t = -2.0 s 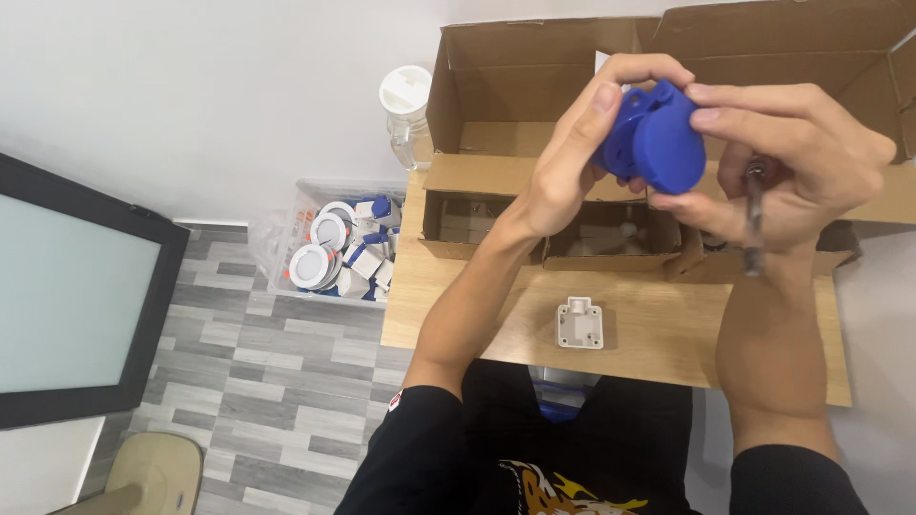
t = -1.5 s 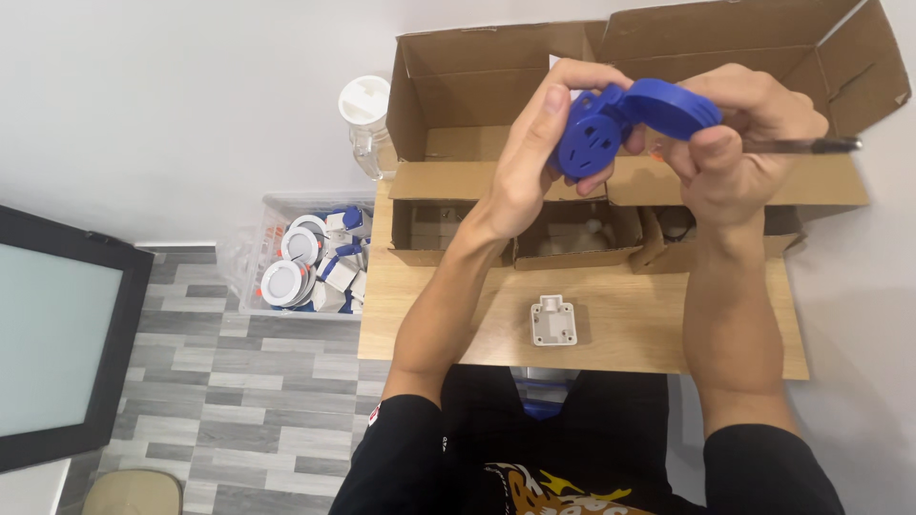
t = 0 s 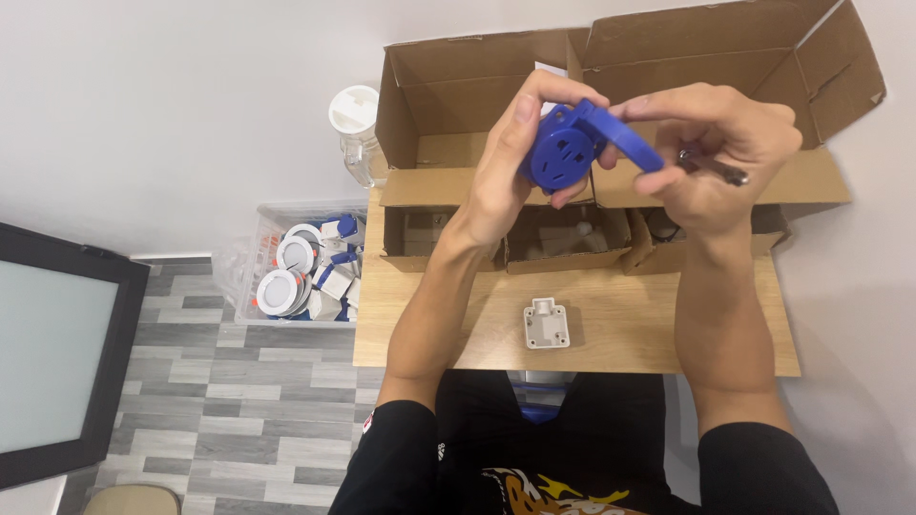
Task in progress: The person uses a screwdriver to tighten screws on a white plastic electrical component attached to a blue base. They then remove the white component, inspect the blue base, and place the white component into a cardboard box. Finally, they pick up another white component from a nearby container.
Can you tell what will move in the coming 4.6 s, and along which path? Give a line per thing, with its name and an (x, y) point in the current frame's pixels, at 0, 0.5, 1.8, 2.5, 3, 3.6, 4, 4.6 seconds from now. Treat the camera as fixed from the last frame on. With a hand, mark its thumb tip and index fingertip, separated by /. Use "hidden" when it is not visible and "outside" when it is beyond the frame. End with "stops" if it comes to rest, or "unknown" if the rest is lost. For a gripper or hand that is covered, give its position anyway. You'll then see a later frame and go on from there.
blue socket with hinged lid: (572, 145) (573, 155) (572, 149) (582, 147) (580, 169) (580, 165) (578, 167) (569, 168)
orange-handled screwdriver: (704, 163) (688, 182) (658, 205) (695, 212) (687, 218) (677, 226) (681, 228) (666, 242)
left hand: (533, 100)/(596, 114) (528, 113)/(595, 113) (546, 154)/(591, 96) (594, 199)/(587, 84) (592, 200)/(593, 127) (584, 189)/(589, 127) (589, 210)/(578, 122) (574, 200)/(580, 115)
right hand: (650, 184)/(636, 109) (591, 226)/(627, 118) (561, 194)/(618, 118) (635, 172)/(650, 109) (624, 167)/(636, 121) (626, 172)/(631, 134) (624, 179)/(634, 124) (620, 198)/(619, 155)

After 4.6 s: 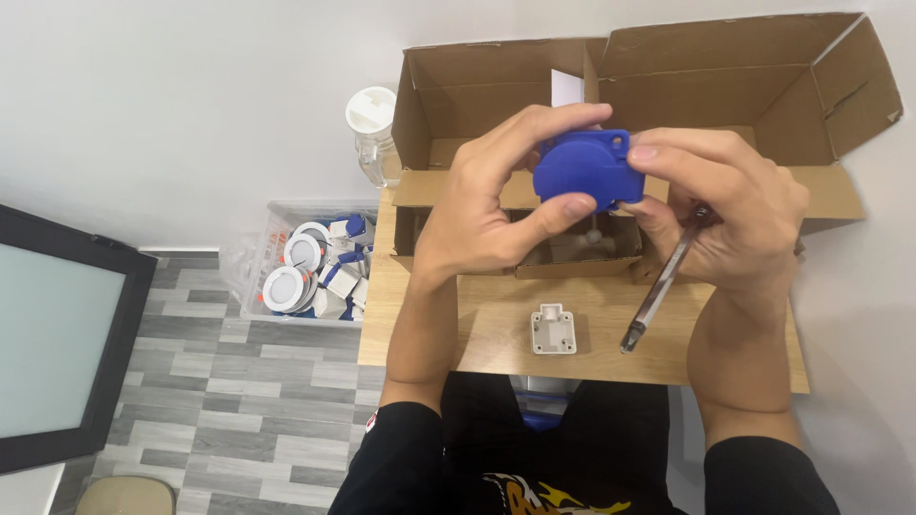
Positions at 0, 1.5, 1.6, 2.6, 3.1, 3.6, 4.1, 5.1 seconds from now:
blue socket with hinged lid: (588, 170) (585, 159) (580, 157) (464, 111) hidden hidden hidden hidden
white plastic socket housing: (552, 330) (552, 330) (552, 330) (543, 330) (541, 330) (628, 217) (688, 203) (678, 225)
orange-handled screwdriver: (683, 248) (682, 249) (683, 248) (562, 307) (570, 305) (678, 261) (728, 300) (736, 312)
left hand: (594, 201)/(602, 118) (598, 203)/(573, 159) (596, 201)/(562, 167) (473, 135)/(472, 108) (487, 145)/(465, 136) (608, 196)/(600, 158) (654, 272)/(660, 148) (616, 271)/(637, 159)
right hand: (638, 202)/(639, 160) (663, 153)/(630, 182) (653, 160)/(632, 180) (525, 362)/(527, 309) (560, 352)/(543, 310) (633, 264)/(621, 196) (637, 253)/(710, 179) (648, 278)/(702, 228)

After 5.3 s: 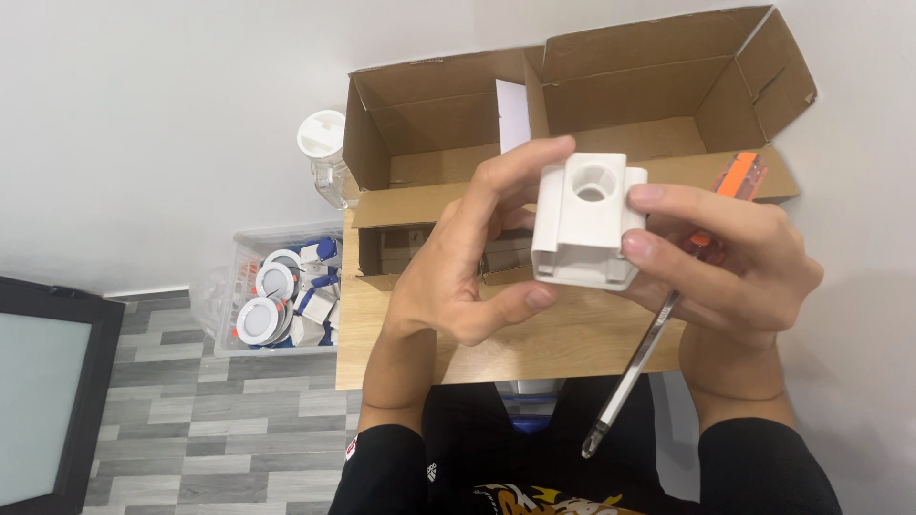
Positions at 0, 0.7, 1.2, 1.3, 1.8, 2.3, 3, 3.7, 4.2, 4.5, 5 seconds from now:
white plastic socket housing: (588, 223) (560, 212) (577, 243) (579, 242) (584, 236) (583, 229) (579, 232) (581, 230) (579, 227) (580, 225) (571, 219)
orange-handled screwdriver: (670, 300) (675, 314) (674, 315) (674, 315) (669, 307) (663, 302) (662, 302) (658, 300) (653, 298) (652, 297) (647, 292)
left hand: (555, 285)/(560, 147) (578, 286)/(546, 205) (570, 282)/(543, 241) (567, 279)/(543, 247) (581, 276)/(562, 220) (560, 262)/(568, 217) (554, 260)/(571, 223) (552, 264)/(567, 221) (552, 251)/(568, 219) (548, 251)/(567, 217) (545, 246)/(566, 211)
right hand: (617, 253)/(634, 239) (598, 273)/(635, 245) (618, 281)/(640, 242) (599, 293)/(638, 243) (604, 268)/(640, 244) (605, 261)/(636, 241) (606, 260)/(635, 241) (601, 260)/(628, 236) (606, 261)/(624, 233) (600, 252)/(622, 232) (597, 247)/(616, 225)

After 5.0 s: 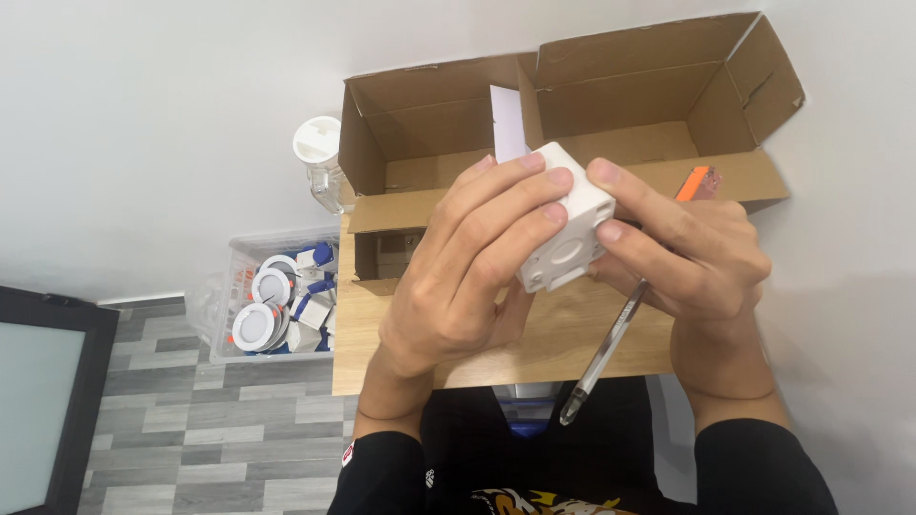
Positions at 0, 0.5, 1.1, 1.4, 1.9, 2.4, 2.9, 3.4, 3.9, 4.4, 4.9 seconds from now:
white plastic socket housing: (561, 217) (552, 205) (552, 198) (551, 197) (550, 198) (549, 196) (546, 195) (546, 194) (553, 222) (556, 234) (557, 234)
orange-handled screwdriver: (640, 292) (620, 298) (607, 307) (604, 305) (603, 307) (601, 304) (598, 299) (598, 298) (632, 314) (641, 318) (644, 317)
left hand: (538, 247)/(559, 212) (538, 229)/(538, 183) (539, 223)/(537, 172) (539, 220)/(534, 169) (533, 221)/(533, 169) (533, 220)/(533, 169) (531, 217)/(531, 164) (523, 216)/(533, 163) (553, 247)/(535, 190) (549, 253)/(541, 201) (548, 253)/(542, 202)
right hand: (590, 248)/(609, 226) (580, 224)/(574, 237) (544, 236)/(544, 231) (540, 244)/(558, 185) (539, 236)/(542, 227) (540, 232)/(539, 234) (534, 236)/(529, 237) (536, 236)/(530, 233) (573, 251)/(596, 251) (558, 281)/(605, 257) (568, 273)/(608, 259)

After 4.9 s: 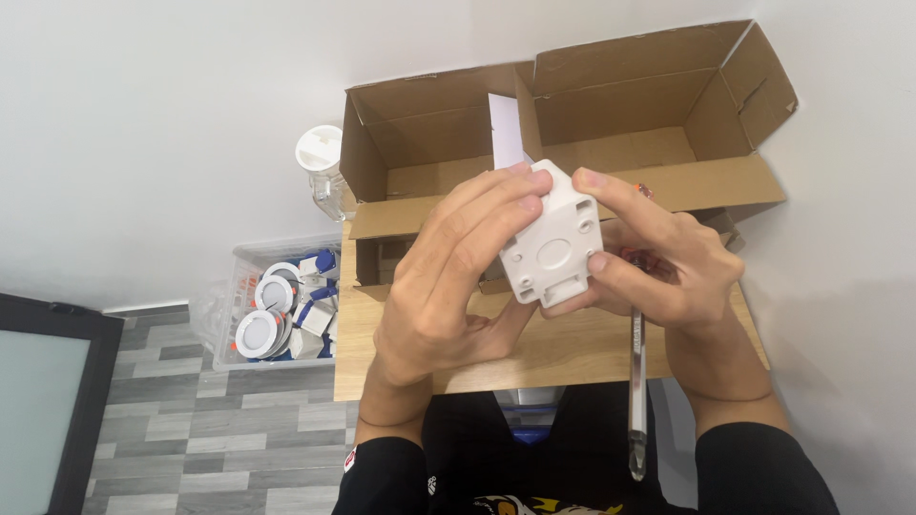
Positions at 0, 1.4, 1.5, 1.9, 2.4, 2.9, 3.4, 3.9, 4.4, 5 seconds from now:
white plastic socket housing: (551, 236) (539, 248) stops
left hand: (542, 254)/(534, 205) (552, 272)/(514, 265) (549, 271)/(517, 269) (536, 272)/(519, 276) (541, 273)/(522, 273) (536, 290)/(519, 274) (549, 278)/(521, 271) (562, 279)/(519, 263) (561, 287)/(514, 264) (532, 281)/(520, 270)
right hand: (563, 275)/(601, 261) (552, 299)/(607, 259) (554, 298)/(606, 260) (562, 301)/(599, 264) (561, 304)/(602, 260) (560, 302)/(603, 260) (560, 300)/(602, 259) (564, 303)/(605, 257) stops

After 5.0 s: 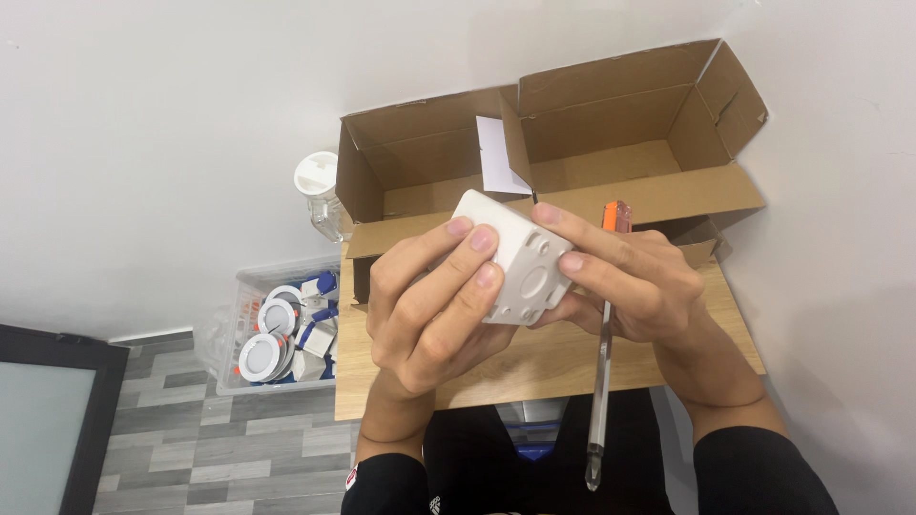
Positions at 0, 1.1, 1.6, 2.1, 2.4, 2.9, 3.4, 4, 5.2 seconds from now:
white plastic socket housing: (511, 259) (516, 252) (514, 257) (515, 259) (516, 260) (516, 260) (514, 258) (513, 258) (520, 232)
left hand: (507, 287)/(492, 277) (524, 271)/(500, 271) (521, 279)/(508, 282) (519, 279)/(509, 285) (519, 280)/(509, 284) (519, 281)/(506, 284) (520, 274)/(506, 282) (517, 278)/(507, 280) (548, 277)/(482, 210)
right hand: (546, 310)/(576, 264) (538, 303)/(574, 258) (537, 307)/(572, 256) (538, 306)/(574, 253) (538, 309)/(572, 255) (540, 309)/(575, 258) (537, 307)/(572, 253) (537, 308)/(572, 251) (537, 304)/(580, 234)

